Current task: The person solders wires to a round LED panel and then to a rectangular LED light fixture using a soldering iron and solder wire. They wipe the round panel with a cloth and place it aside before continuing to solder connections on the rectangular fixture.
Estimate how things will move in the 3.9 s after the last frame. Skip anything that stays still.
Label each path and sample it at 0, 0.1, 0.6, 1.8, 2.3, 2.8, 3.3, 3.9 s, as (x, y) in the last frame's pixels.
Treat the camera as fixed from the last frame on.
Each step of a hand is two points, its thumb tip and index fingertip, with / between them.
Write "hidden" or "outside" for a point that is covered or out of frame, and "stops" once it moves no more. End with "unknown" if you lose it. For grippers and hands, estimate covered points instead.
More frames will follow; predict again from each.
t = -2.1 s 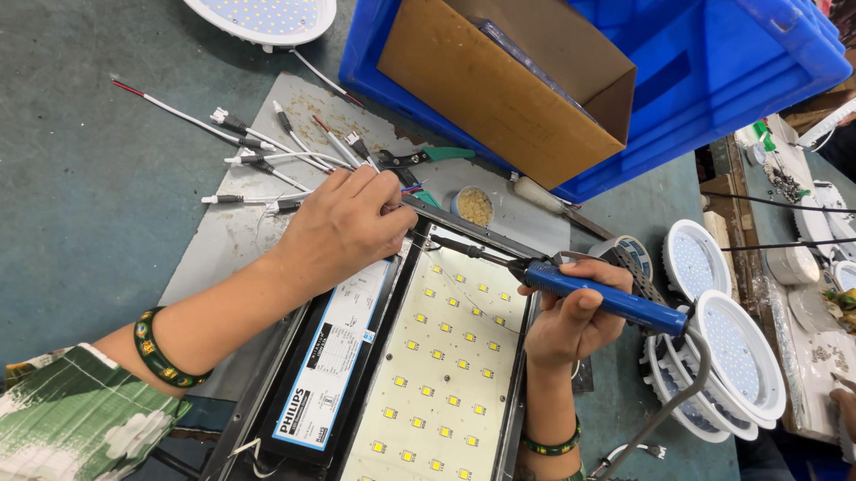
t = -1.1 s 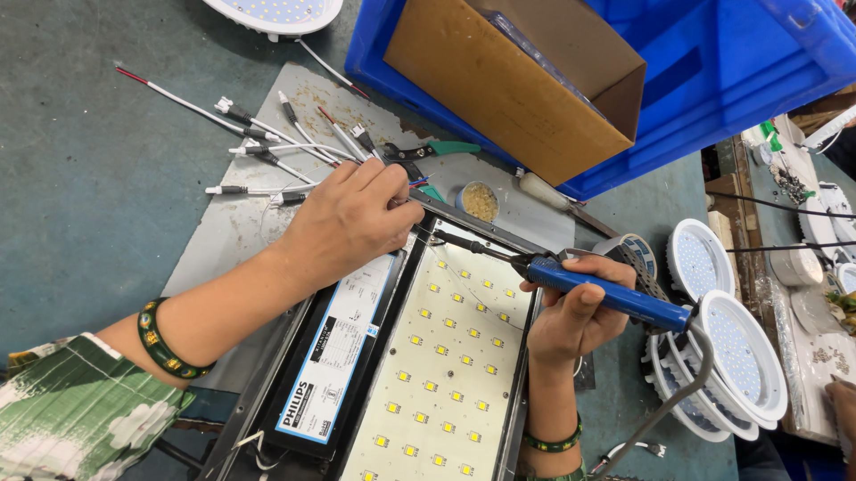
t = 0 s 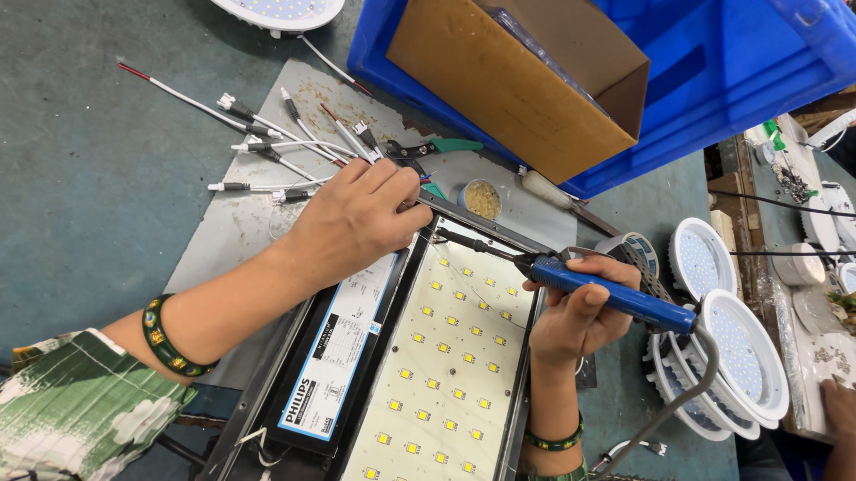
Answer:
blue soldering iron: (574, 281) (573, 280) (569, 288) (569, 287) (562, 295) (588, 269) stops
right hand: (599, 299)/(578, 267) (598, 299)/(578, 267) (587, 304)/(576, 273) (589, 303)/(580, 269) (576, 309)/(574, 276) (639, 277)/(602, 261) (635, 268)/(595, 257) (629, 271)/(595, 259)

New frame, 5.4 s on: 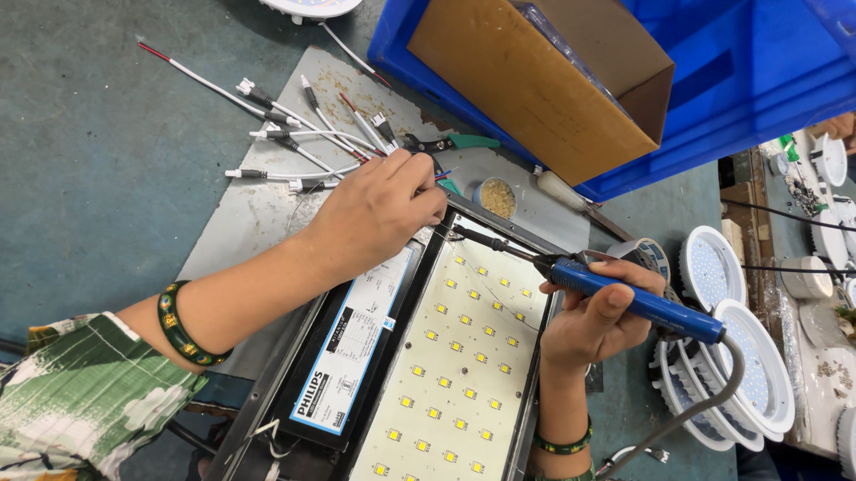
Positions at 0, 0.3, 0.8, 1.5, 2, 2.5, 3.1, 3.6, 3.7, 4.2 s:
right hand: (626, 297)/(604, 271) (625, 300)/(603, 273) (616, 297)/(599, 273) (646, 301)/(617, 274) (638, 288)/(608, 267) (635, 289)/(605, 267) stops

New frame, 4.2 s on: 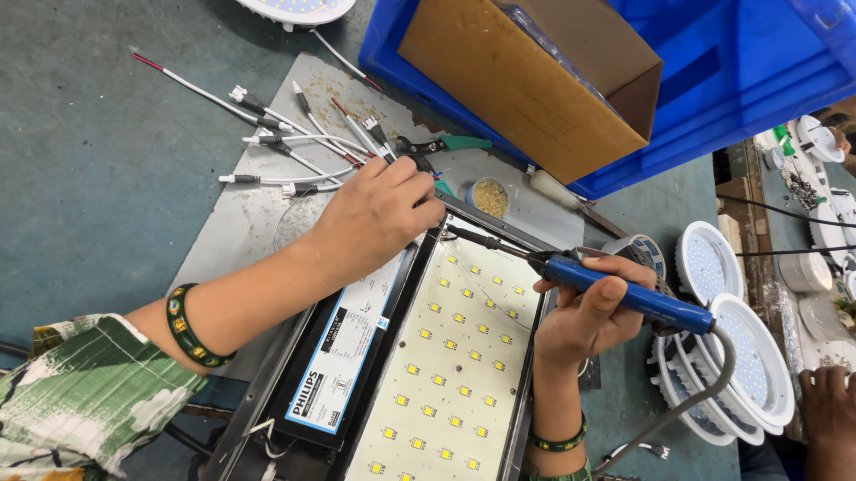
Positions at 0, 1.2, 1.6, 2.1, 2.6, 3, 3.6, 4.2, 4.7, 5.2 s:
thin solder wire: (435, 230) (438, 230) (438, 224) (433, 220) (433, 215) (432, 215) (431, 212) (428, 207) stops
left hand: (421, 215)/(419, 219) (437, 218)/(430, 215) (435, 215)/(428, 212) (430, 218)/(427, 210) (429, 215)/(425, 207) (428, 213)/(424, 205) (427, 210)/(421, 203) (423, 205)/(417, 198) stops
right hand: (620, 287)/(595, 266) (596, 293)/(582, 270) (614, 296)/(597, 272) (626, 283)/(598, 265) (623, 285)/(595, 265) (615, 278)/(590, 260) (612, 275)/(587, 258) (619, 278)/(591, 262) (623, 281)/(593, 260) (618, 276)/(590, 259)

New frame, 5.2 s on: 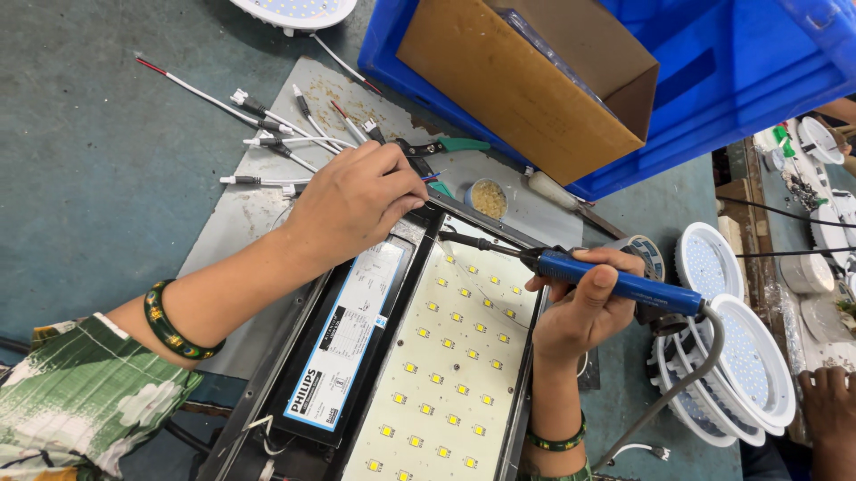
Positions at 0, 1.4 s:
thin solder wire: (424, 204) (418, 187)
left hand: (418, 203)/(413, 195) (412, 185)/(408, 179)

